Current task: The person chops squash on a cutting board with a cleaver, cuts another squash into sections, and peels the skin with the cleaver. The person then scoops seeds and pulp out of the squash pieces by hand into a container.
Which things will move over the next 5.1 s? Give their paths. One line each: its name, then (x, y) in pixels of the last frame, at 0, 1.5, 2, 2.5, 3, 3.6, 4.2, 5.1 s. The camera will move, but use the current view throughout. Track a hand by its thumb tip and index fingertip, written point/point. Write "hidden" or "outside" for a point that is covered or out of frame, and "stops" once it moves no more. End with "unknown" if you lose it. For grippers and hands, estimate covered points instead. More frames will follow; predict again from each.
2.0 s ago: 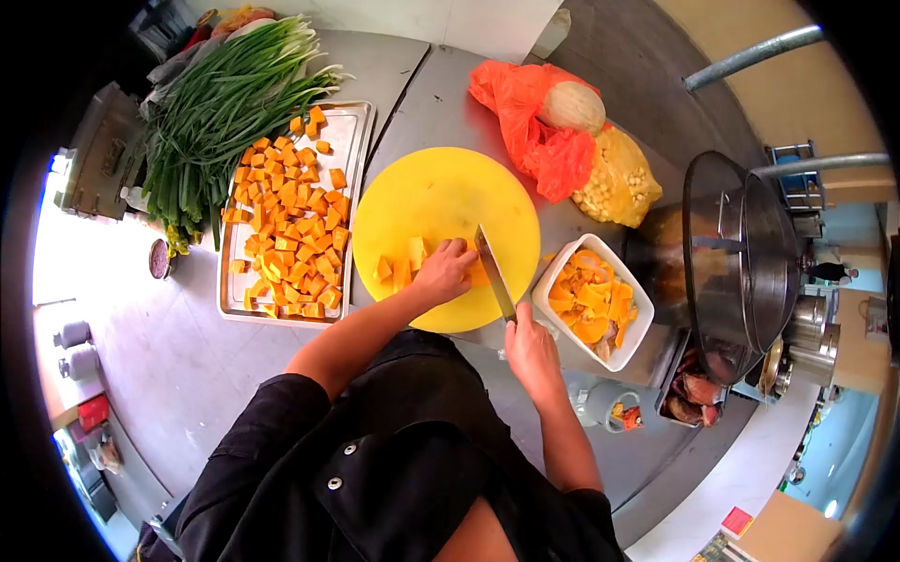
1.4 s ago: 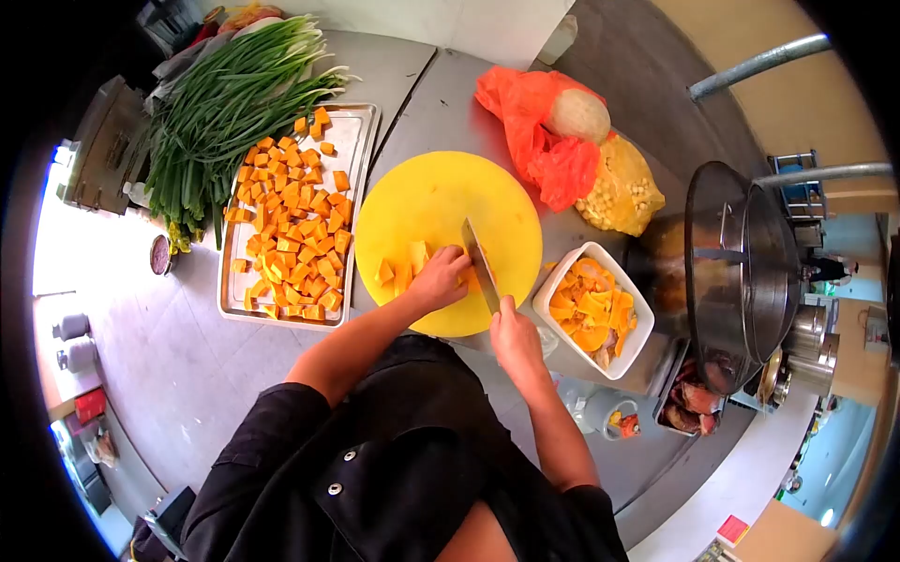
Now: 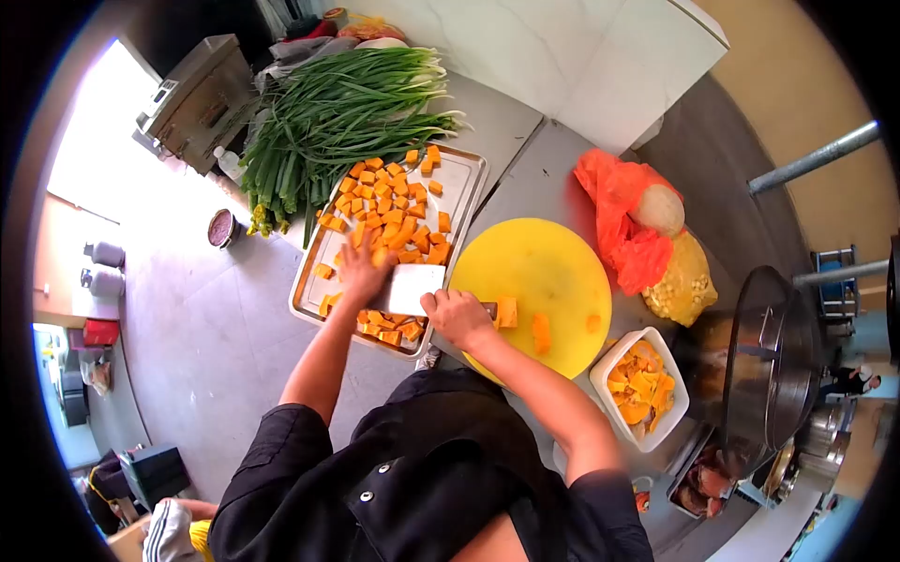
steel cleaver with dark handle: (419, 291) (509, 299) (566, 363) (564, 367) (586, 331) (545, 320) (554, 318) (523, 314)
handful of orange squash chunks: (505, 312) (505, 312) (538, 298) (541, 297) (529, 308) (517, 297) (509, 301) (517, 324)
left hand: (392, 256)/(363, 229) (475, 242)/(463, 217) (518, 329)/(533, 295) (548, 318)/(557, 301) (534, 333)/(537, 323) (533, 329)/(536, 324) (505, 302)/(501, 283) (511, 337)/(517, 314)
right hand: (435, 308)/(436, 304) (524, 339)/(534, 349) (556, 392)/(557, 400) (552, 398)/(555, 404) (571, 374)/(580, 374) (541, 362)/(550, 359) (545, 356)/(554, 358) (531, 357)/(540, 353)

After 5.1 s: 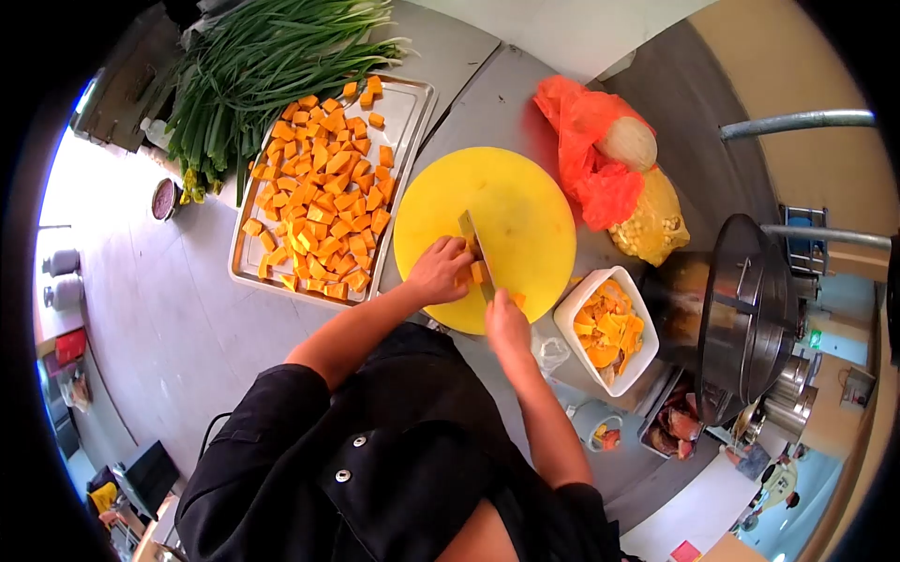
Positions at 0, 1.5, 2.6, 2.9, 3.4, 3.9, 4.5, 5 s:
steel cleaver with dark handle: (477, 257) (493, 250) (515, 291) (526, 305) (501, 272) (410, 236) (512, 305) (546, 247)
handful of orange squash chunks: (470, 271) (492, 246) (497, 258) (500, 262) (497, 246) (384, 195) hidden hidden
single orange squash chunk: hidden hidden (490, 213) (490, 213) (490, 213) (490, 213) (475, 196) (536, 154)
left hand: (464, 283)/(470, 258) (476, 258)/(477, 245) (484, 310)/(509, 261) (498, 297)/(520, 243) (503, 281)/(500, 235) (398, 208)/(375, 174) (470, 211)/(480, 201) (518, 179)/(523, 161)
right hand: (488, 304)/(498, 299) (500, 304)/(512, 300) (503, 335)/(508, 327) (522, 338)/(522, 346) (487, 302)/(490, 313) (417, 277)/(433, 279) (499, 340)/(500, 347) (533, 303)/(543, 279)

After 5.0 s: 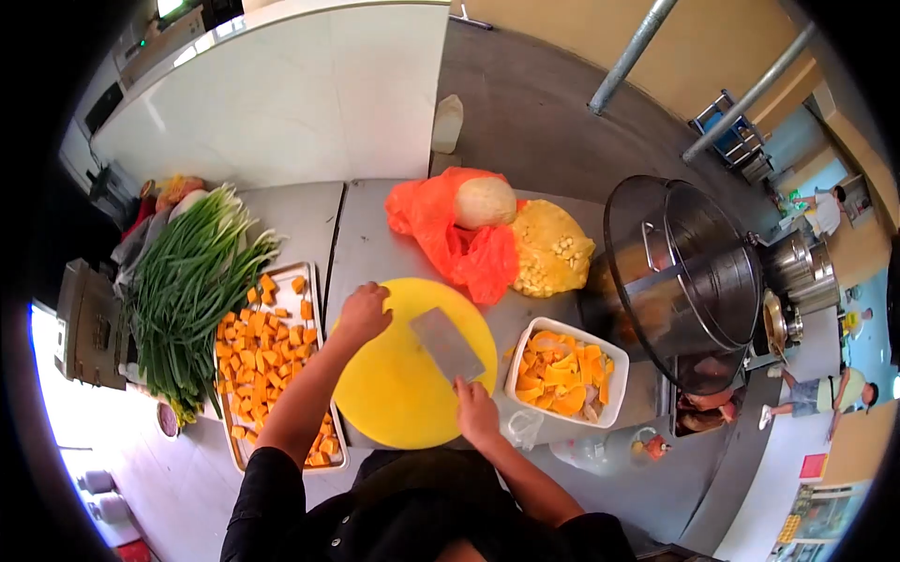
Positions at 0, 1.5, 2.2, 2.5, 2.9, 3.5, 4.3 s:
steel cleaver with dark handle: (450, 348) (437, 340) (441, 347) (441, 347) (441, 347) (441, 347) (469, 346)
large tan butternut squash: (480, 202) (480, 202) (462, 197) (460, 207) (438, 215) (365, 333) (376, 353)
red plastic bag: (451, 236) (445, 258) (455, 250) (459, 267) (473, 261) (454, 246) (458, 252)
left hand: (388, 313)/(385, 295) (422, 255)/(405, 226) (450, 220)/(439, 223) (451, 233)/(445, 235) (418, 226)/(429, 244) (352, 393)/(344, 379) (414, 384)/(404, 392)
right hand: (463, 402)/(459, 379) (455, 367)/(459, 354) (434, 279)/(458, 250) (435, 299)/(442, 280) (477, 303)/(479, 292) (463, 304)/(480, 282) (477, 397)/(484, 379)

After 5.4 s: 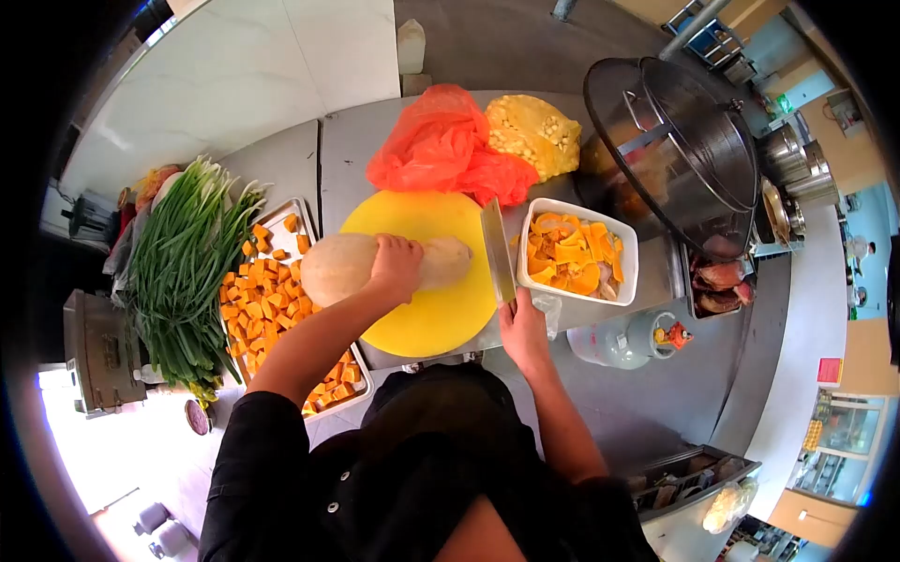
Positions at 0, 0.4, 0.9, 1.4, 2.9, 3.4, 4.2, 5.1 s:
steel cleaver with dark handle: (498, 254) (459, 241) (458, 237) (459, 245) (599, 297) (435, 271) (428, 280) (429, 271)
left hand: (405, 293)/(410, 243) (406, 304)/(401, 254) (407, 296)/(405, 253) (419, 297)/(406, 249) (533, 252)/(523, 226) (404, 292)/(417, 265) (405, 294)/(416, 270) (387, 301)/(387, 260)
right hand: (502, 304)/(512, 297) (476, 285)/(483, 275) (484, 279)/(487, 273) (474, 288)/(482, 289) (584, 344)/(588, 343) (453, 327)/(464, 318) (450, 335)/(461, 329) (452, 328)/(462, 324)

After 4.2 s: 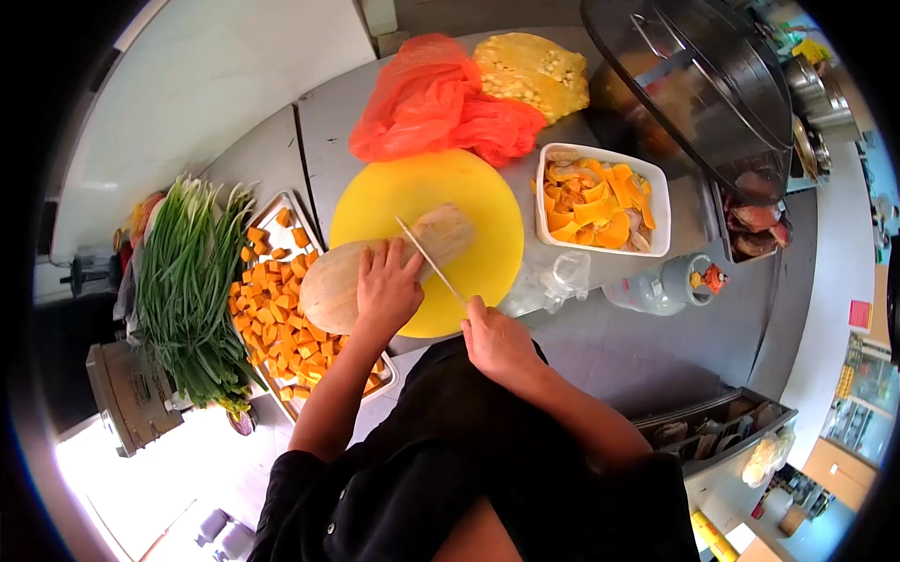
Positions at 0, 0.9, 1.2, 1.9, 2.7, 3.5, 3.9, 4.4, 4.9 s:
steel cleaver with dark handle: (432, 261) (431, 250) (431, 255) (426, 262) (426, 266) (423, 265) (425, 262) (416, 261) (406, 242)
large tan butternut squash: (366, 278) (364, 267) (356, 269) (360, 275) (383, 268) (379, 267) (375, 273) (353, 268) (315, 261)
left hand: (410, 280)/(417, 251) (391, 292)/(383, 247) (402, 289)/(406, 244) (405, 287)/(410, 252) (406, 289)/(406, 252) (406, 289)/(408, 248) (373, 272)/(371, 243) (398, 293)/(403, 254) (386, 285)/(393, 242)
right hand: (465, 323)/(476, 314) (466, 315)/(477, 308) (465, 316)/(476, 309) (464, 323)/(474, 318) (467, 333)/(471, 319) (465, 327)/(470, 322) (463, 325)/(471, 321) (458, 326)/(465, 320) (445, 302)/(451, 292)

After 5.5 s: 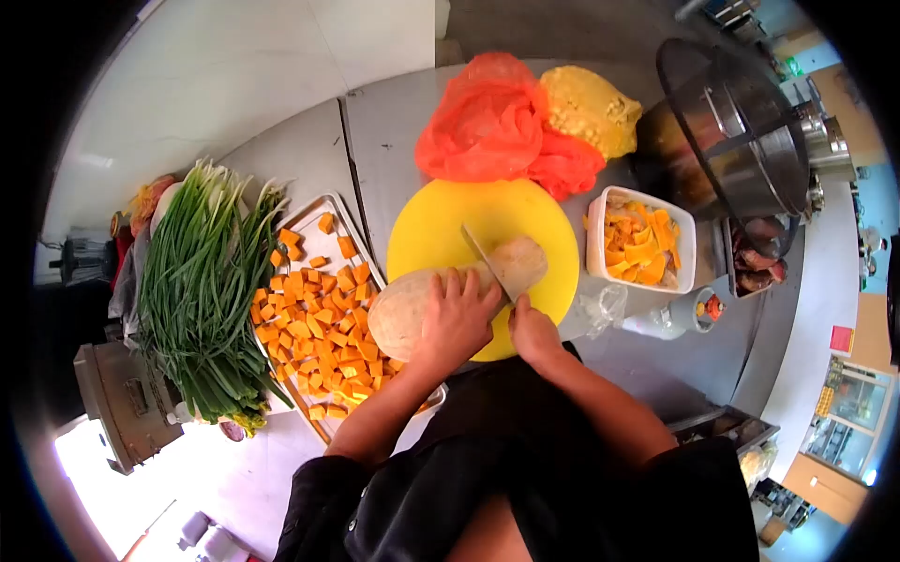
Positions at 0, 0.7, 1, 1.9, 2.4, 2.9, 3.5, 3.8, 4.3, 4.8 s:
steel cleaver with dark handle: (488, 263) (484, 262) (487, 262) (629, 292) (611, 291) (569, 297) (516, 292) (512, 290) (514, 289) (521, 287)
large tan butternut squash: (433, 305) (448, 337) (455, 343) (472, 325) (472, 325) (466, 330) (512, 318) (518, 311) (516, 315) (511, 318)
cut squash neck section: hidden (521, 263) (521, 263) (534, 253) (506, 192) stops
left hand: (482, 319)/(490, 285) (487, 326)/(494, 288) (477, 319)/(473, 273) (560, 273)/(532, 227) (503, 224)/(475, 168) (432, 334)/(386, 274) (473, 327)/(418, 275) (471, 328)/(415, 278) (469, 326)/(418, 277) (463, 328)/(418, 285)
right hand: (516, 315)/(522, 309) (510, 309)/(512, 301) (509, 307)/(518, 300) (619, 337)/(628, 341) (611, 338)/(619, 340) (582, 340)/(596, 339) (545, 348)/(557, 337) (542, 349)/(554, 338) (544, 348)/(556, 336) (551, 349)/(563, 340)

